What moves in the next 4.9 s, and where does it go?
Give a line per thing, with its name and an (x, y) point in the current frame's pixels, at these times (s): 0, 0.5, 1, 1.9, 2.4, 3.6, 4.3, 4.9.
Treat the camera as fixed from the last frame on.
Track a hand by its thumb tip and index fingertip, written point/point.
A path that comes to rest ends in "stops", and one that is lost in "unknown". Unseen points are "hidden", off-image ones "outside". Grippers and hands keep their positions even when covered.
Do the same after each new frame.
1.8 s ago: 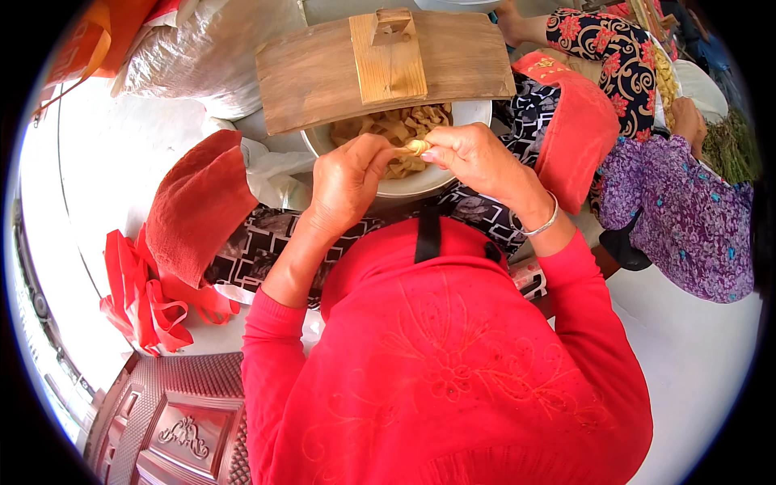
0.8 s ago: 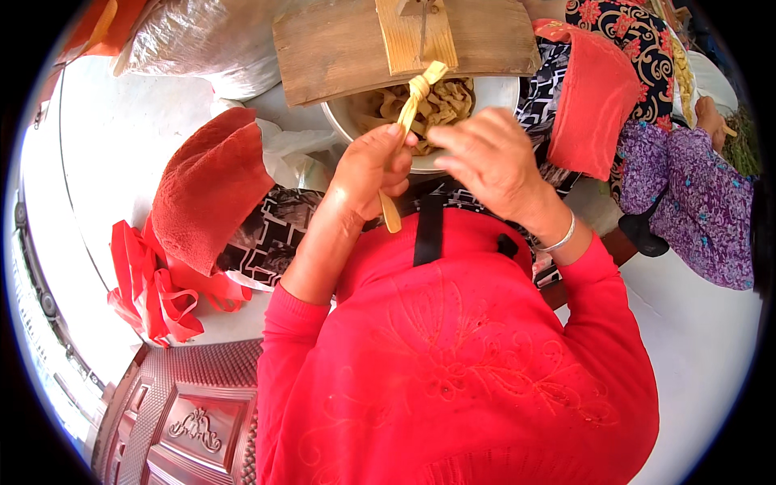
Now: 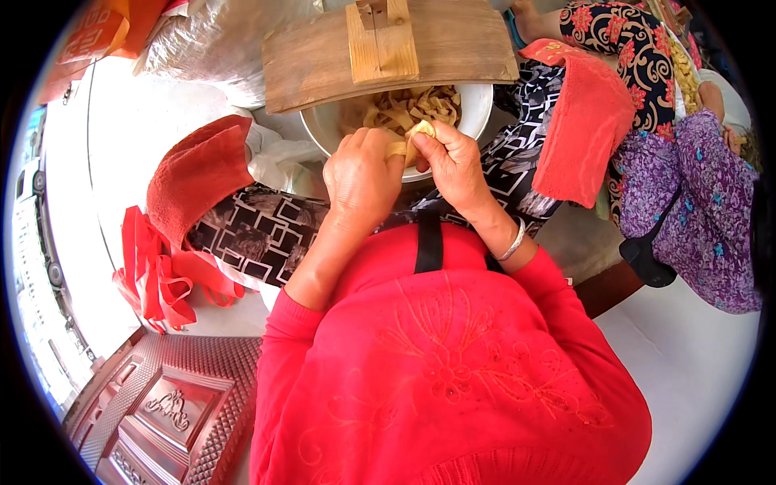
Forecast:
yellow tofu skin strip: (411, 139) (412, 150) (405, 141) (410, 135) (404, 141) (379, 125) (361, 129) (366, 136)
left hand: (395, 149)/(387, 149) (410, 149)/(409, 143) (393, 143)/(392, 128) (374, 143)/(382, 139) (391, 138)/(408, 120) (368, 135)/(380, 126) (374, 141)/(382, 150) (371, 151)/(383, 157)
right hand: (411, 137)/(413, 141) (419, 148)/(407, 146) (410, 148)/(400, 147) (454, 124)/(453, 123) (433, 125)/(429, 119) (382, 139)/(385, 120) (384, 144)/(373, 135) (381, 152)/(375, 142)

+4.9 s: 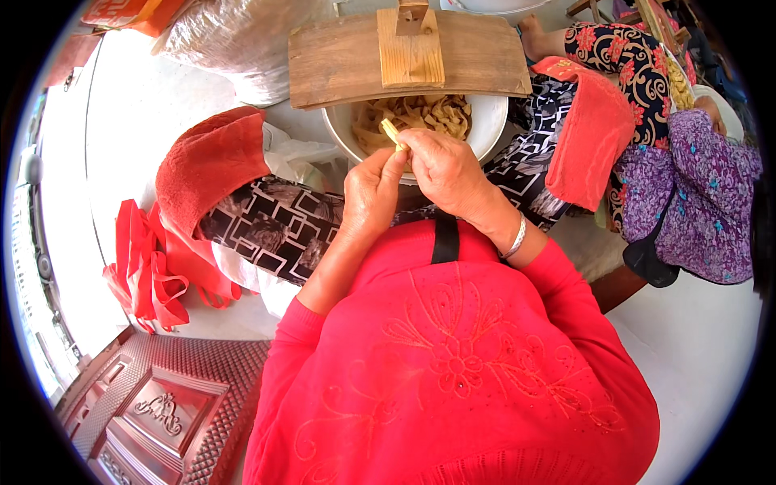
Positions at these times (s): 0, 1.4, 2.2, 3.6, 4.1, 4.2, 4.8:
yellow tofu skin strip: (394, 136) (422, 149) (437, 117) (414, 58) (395, 105) hidden hidden
left hand: (398, 150)/(406, 158) (415, 147)/(414, 145) (418, 123)/(419, 122) (389, 58)/(394, 59) (381, 94)/(382, 87) (391, 114)/(391, 104) (369, 104)/(373, 103)
right hand: (410, 152)/(406, 141) (438, 158)/(452, 160) (462, 102)/(453, 110) (436, 54)/(430, 56) (446, 97)/(448, 98) (440, 122)/(449, 120) (388, 124)/(392, 119)

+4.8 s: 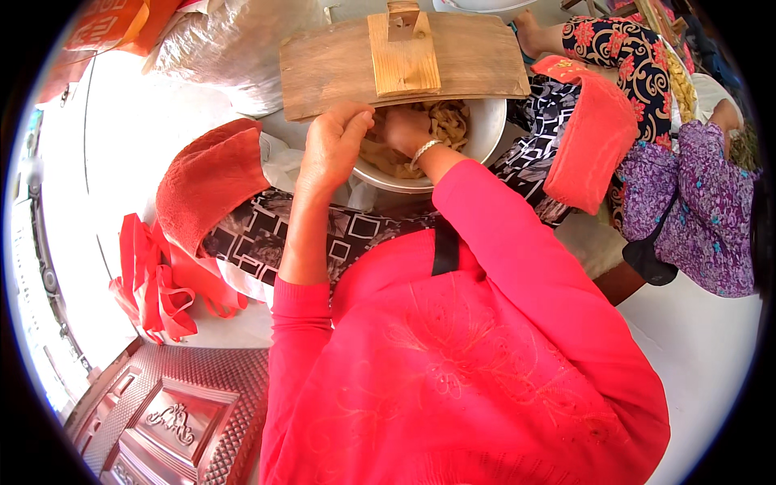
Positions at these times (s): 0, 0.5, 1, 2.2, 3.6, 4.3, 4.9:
yellow tofu skin strip: hidden (406, 157) (327, 170) (469, 166) (459, 126) (439, 132) (409, 70)
left hand: (365, 114)/(369, 112) (392, 120)/(399, 115) (300, 139)/(305, 145) (448, 169)/(452, 172) (455, 136)/(447, 121) (421, 136)/(418, 131) (384, 71)/(386, 76)
right hand: (386, 129)/(390, 124) (400, 127)/(393, 145) (493, 213)/(492, 209) (478, 137)/(486, 143) (453, 136)/(450, 132) (455, 118)/(450, 112) (434, 66)/(432, 68)

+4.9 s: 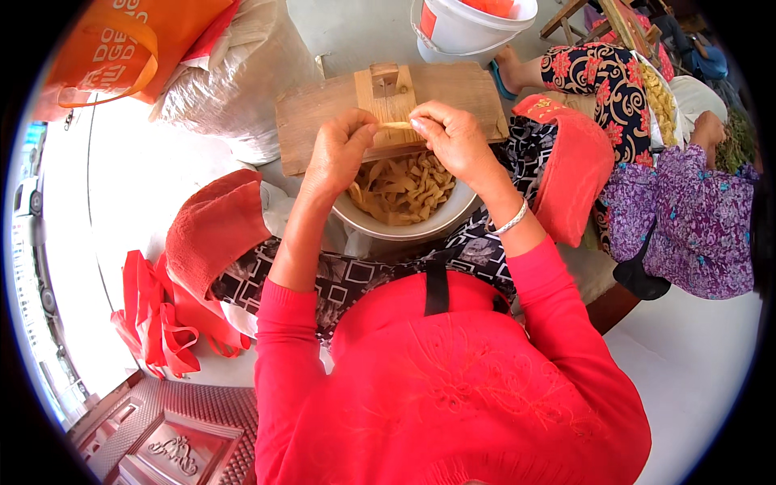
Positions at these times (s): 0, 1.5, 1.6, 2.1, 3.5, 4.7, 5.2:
yellow tofu skin strip: (394, 125) (418, 202) (424, 215) (431, 167) (420, 182) (389, 123) (391, 147)
left hand: (372, 127)/(374, 131) (420, 218)/(420, 222) (413, 207)/(414, 208) (440, 183)/(443, 179) (400, 178)/(407, 182) (369, 118)/(368, 121) (393, 157)/(390, 148)
right hand: (416, 121)/(415, 122) (413, 179)/(439, 181) (428, 206)/(444, 211) (431, 164)/(425, 146) (432, 175)/(429, 172) (412, 120)/(413, 119) (420, 170)/(411, 161)

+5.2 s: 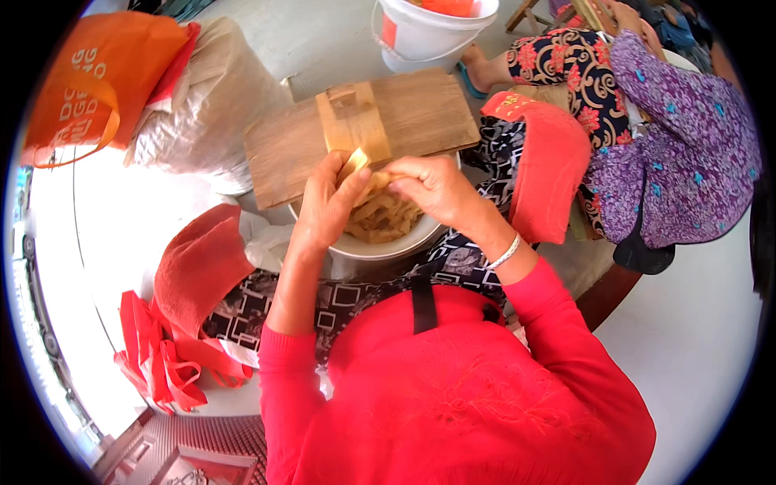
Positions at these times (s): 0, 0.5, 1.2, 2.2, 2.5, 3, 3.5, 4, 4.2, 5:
yellow tofu skin strip: (360, 166) (367, 211) (366, 214) (389, 192) (393, 204) (402, 211) (394, 188) (386, 202) (387, 201) (339, 147)
left hand: (363, 175)/(360, 167) (371, 223)/(374, 224) (372, 214)/(375, 223) (395, 211)/(395, 211) (376, 214)/(378, 213) (385, 215)/(391, 201) (389, 194)/(388, 198) (367, 219)/(362, 214) (376, 203)/(373, 201) (327, 151)/(326, 153)
right hand: (392, 184)/(383, 177) (382, 213)/(376, 178) (363, 192)/(372, 189) (395, 196)/(408, 190) (396, 210)/(401, 206) (394, 211)/(393, 225) (395, 200)/(392, 196) (409, 183)/(409, 144) (392, 192)/(385, 189) (383, 143)/(381, 137)

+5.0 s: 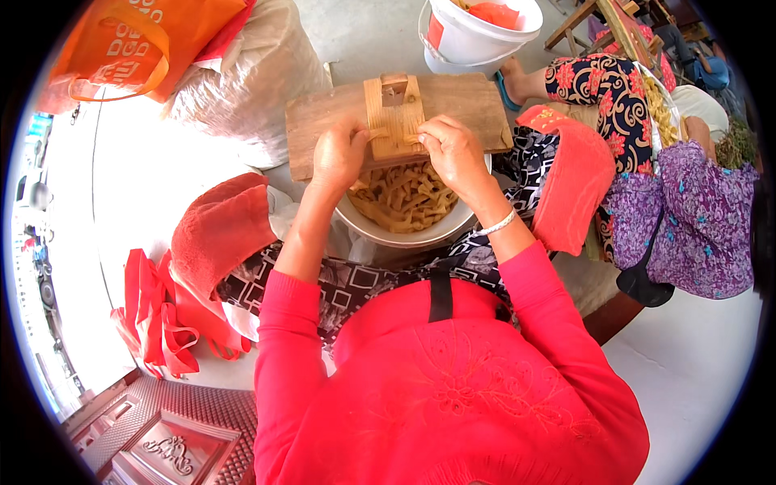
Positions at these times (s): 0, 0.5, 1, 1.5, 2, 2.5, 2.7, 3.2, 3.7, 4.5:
yellow tofu skin strip: (380, 133) (413, 202) (431, 166) (429, 191) (428, 179) (418, 194) (415, 185) (394, 134) (400, 206) (424, 170)
left hand: (367, 134)/(365, 136) (396, 184)/(394, 191) (438, 187)/(443, 184) (416, 202)/(416, 188) (421, 182)/(422, 190) (400, 206)/(397, 198) (407, 192)/(403, 186) (377, 130)/(378, 134) (404, 166)/(410, 172) (428, 187)/(436, 179)
right hand: (423, 137)/(421, 131) (418, 194)/(433, 200) (438, 165)/(425, 152) (423, 189)/(416, 203) (428, 193)/(427, 188) (448, 167)/(452, 132) (427, 176)/(422, 174) (418, 129)/(416, 128) (400, 150)/(416, 159) (424, 164)/(417, 152)

